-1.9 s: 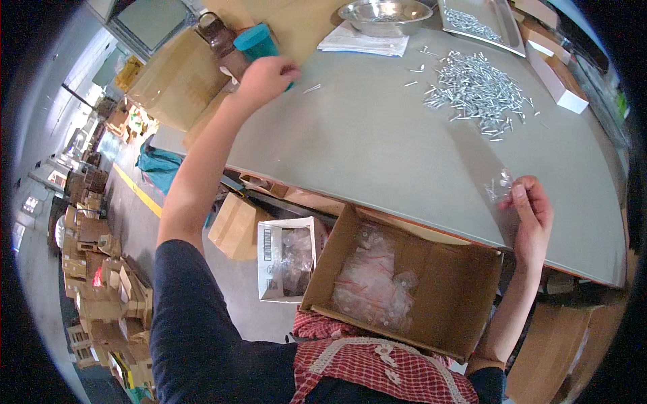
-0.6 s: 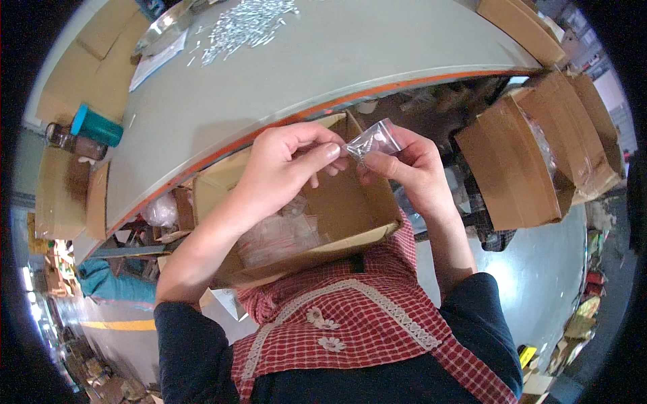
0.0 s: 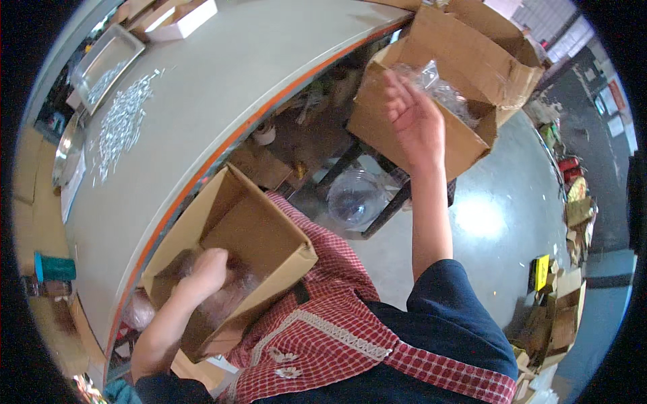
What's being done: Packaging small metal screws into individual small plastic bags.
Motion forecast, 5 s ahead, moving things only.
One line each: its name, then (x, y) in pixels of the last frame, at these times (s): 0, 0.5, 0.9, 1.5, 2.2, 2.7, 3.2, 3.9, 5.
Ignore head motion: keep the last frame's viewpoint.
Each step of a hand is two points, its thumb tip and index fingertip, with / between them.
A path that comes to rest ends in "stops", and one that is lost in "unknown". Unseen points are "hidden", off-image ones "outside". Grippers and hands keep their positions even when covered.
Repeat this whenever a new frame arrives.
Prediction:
small clear zip bag: hidden (212, 225) (197, 240) (152, 221) (143, 211) (146, 207) (139, 205) stops
pinch of small silver screws: hidden hidden hidden hidden (144, 150) (145, 147) (160, 152) (153, 138) (155, 146)
left hand: (223, 267)/(224, 264) (196, 227)/(194, 230) (183, 241)/(185, 241) (139, 221)/(142, 213) (134, 204)/(134, 220) (136, 196)/(137, 198) (130, 200)/(132, 216) (130, 196)/(130, 208) (140, 193)/(132, 208)
right hand: (414, 85)/(399, 75) (226, 220)/(220, 206) (196, 227)/(194, 221) (155, 194)/(153, 188) (153, 132)/(144, 130) (148, 152)/(150, 143) (155, 155)/(160, 142) (151, 132)/(155, 125) (164, 142)/(156, 137)

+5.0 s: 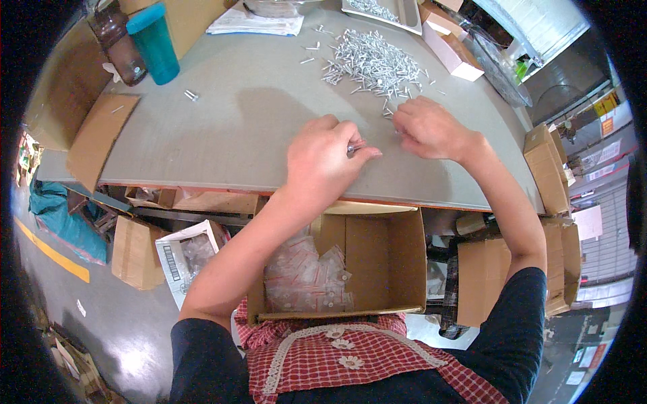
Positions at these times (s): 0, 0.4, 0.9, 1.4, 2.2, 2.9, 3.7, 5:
small clear zip bag: (353, 150) (356, 149) (350, 151) (361, 142) (360, 145) (371, 146) (408, 211) (532, 253)
pinch of small silver screws: (397, 130) (388, 113) (393, 120) (366, 147) (373, 126) (375, 144) (404, 217) hidden
left hand: (374, 154)/(349, 148) (373, 155)/(349, 149) (363, 152)/(355, 139) (354, 128)/(354, 119) (375, 155)/(355, 142) (369, 156)/(365, 140) (416, 192)/(408, 190) (324, 241)/(330, 231)
right hand: (407, 139)/(407, 128) (398, 120)/(400, 113) (399, 127)/(403, 119) (367, 145)/(362, 142) (383, 127)/(379, 118) (392, 151)/(397, 143) (427, 202)/(425, 197) (520, 266)/(523, 259)

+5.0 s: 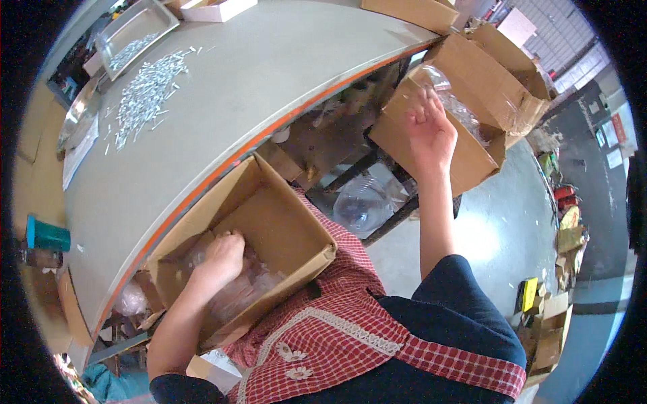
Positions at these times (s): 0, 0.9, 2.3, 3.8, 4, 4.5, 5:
small clear zip bag: hidden (205, 210) (172, 151) (182, 164) (181, 160) (183, 149) (166, 155)
left hand: (233, 244)/(232, 232) (191, 196)/(191, 197) (170, 153)/(158, 140) (178, 156)/(185, 168) (176, 161)/(178, 168) (185, 160)/(169, 137) (175, 153)/(161, 147)
right hand: (433, 104)/(431, 94) (216, 194)/(221, 194) (179, 158)/(171, 136) (178, 164)/(194, 161) (179, 160)/(190, 161) (185, 141)/(179, 118) (194, 83)/(196, 80)

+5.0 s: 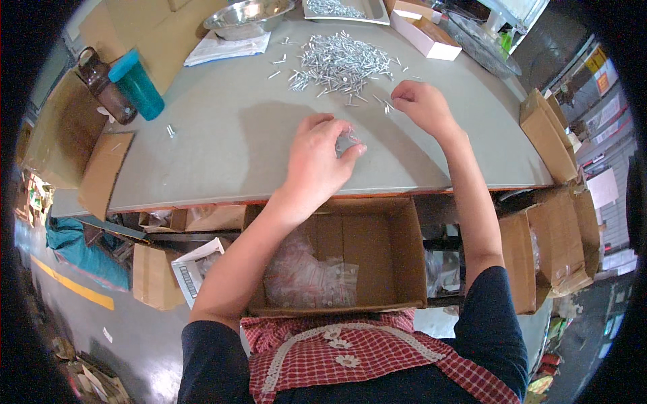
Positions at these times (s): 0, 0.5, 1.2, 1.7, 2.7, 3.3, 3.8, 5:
small clear zip bag: (348, 141) (348, 143) (350, 144) (354, 138) (357, 139) (395, 196) (403, 238) hidden
pinch of small silver screws: (386, 104) (382, 108) (372, 99) (349, 122) (363, 147) (409, 233) (429, 275) hidden
left hand: (357, 147)/(348, 131) (359, 149)/(349, 134) (361, 151)/(353, 136) (367, 153)/(355, 133) (359, 146)/(353, 135) (394, 181)/(392, 174) (407, 214)/(408, 217) (356, 253)/(348, 238)
right hand: (395, 99)/(395, 96) (395, 108)/(403, 112) (381, 102)/(387, 92) (367, 130)/(366, 119) (378, 136)/(379, 135) (417, 184)/(416, 181) (419, 222)/(416, 218) (376, 241)/(375, 217)

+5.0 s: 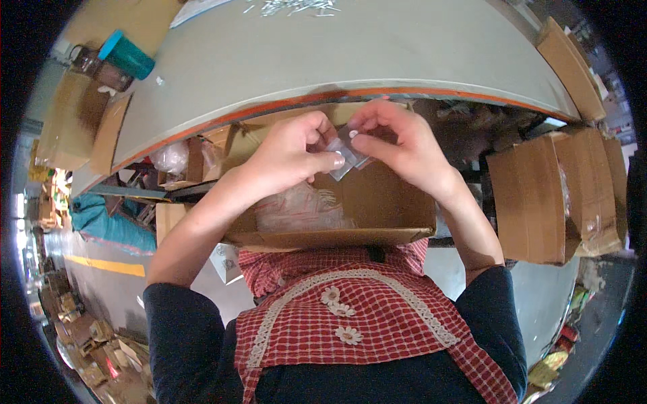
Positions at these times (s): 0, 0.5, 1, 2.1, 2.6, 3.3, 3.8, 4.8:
small clear zip bag: (346, 155) (359, 126) (343, 140) (358, 153) (342, 143) (345, 149) (343, 138) (332, 146)
left hand: (338, 163)/(331, 148) (343, 125)/(334, 121) (338, 123)/(330, 119) (358, 147)/(352, 158) (337, 136)/(339, 136) (333, 147)/(335, 142) (333, 143)/(331, 135) (325, 149)/(319, 152)
right hand: (358, 146)/(355, 119) (366, 134)/(365, 123) (346, 128)/(340, 127) (359, 156)/(375, 157) (349, 149)/(349, 134) (355, 146)/(348, 134) (357, 148)/(355, 131) (338, 164)/(340, 131)

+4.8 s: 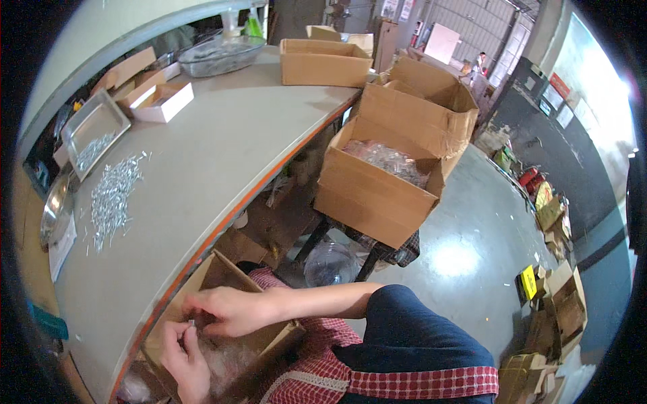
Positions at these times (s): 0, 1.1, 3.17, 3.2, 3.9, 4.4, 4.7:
small clear zip bag: (192, 324) (210, 344) (194, 320) (191, 323) (172, 292) (140, 264) (133, 263)
left hand: (192, 329)/(190, 333) (194, 328)/(197, 343) (208, 322)/(190, 316) (206, 321)/(188, 314) (160, 306)/(166, 300) (145, 257)/(140, 265) (139, 252)/(137, 265)
right hand: (205, 332)/(187, 313) (212, 336)/(189, 306) (207, 310)/(187, 300) (207, 307)/(186, 303) (191, 291)/(187, 286) (131, 250)/(128, 247) (140, 220)/(142, 213)

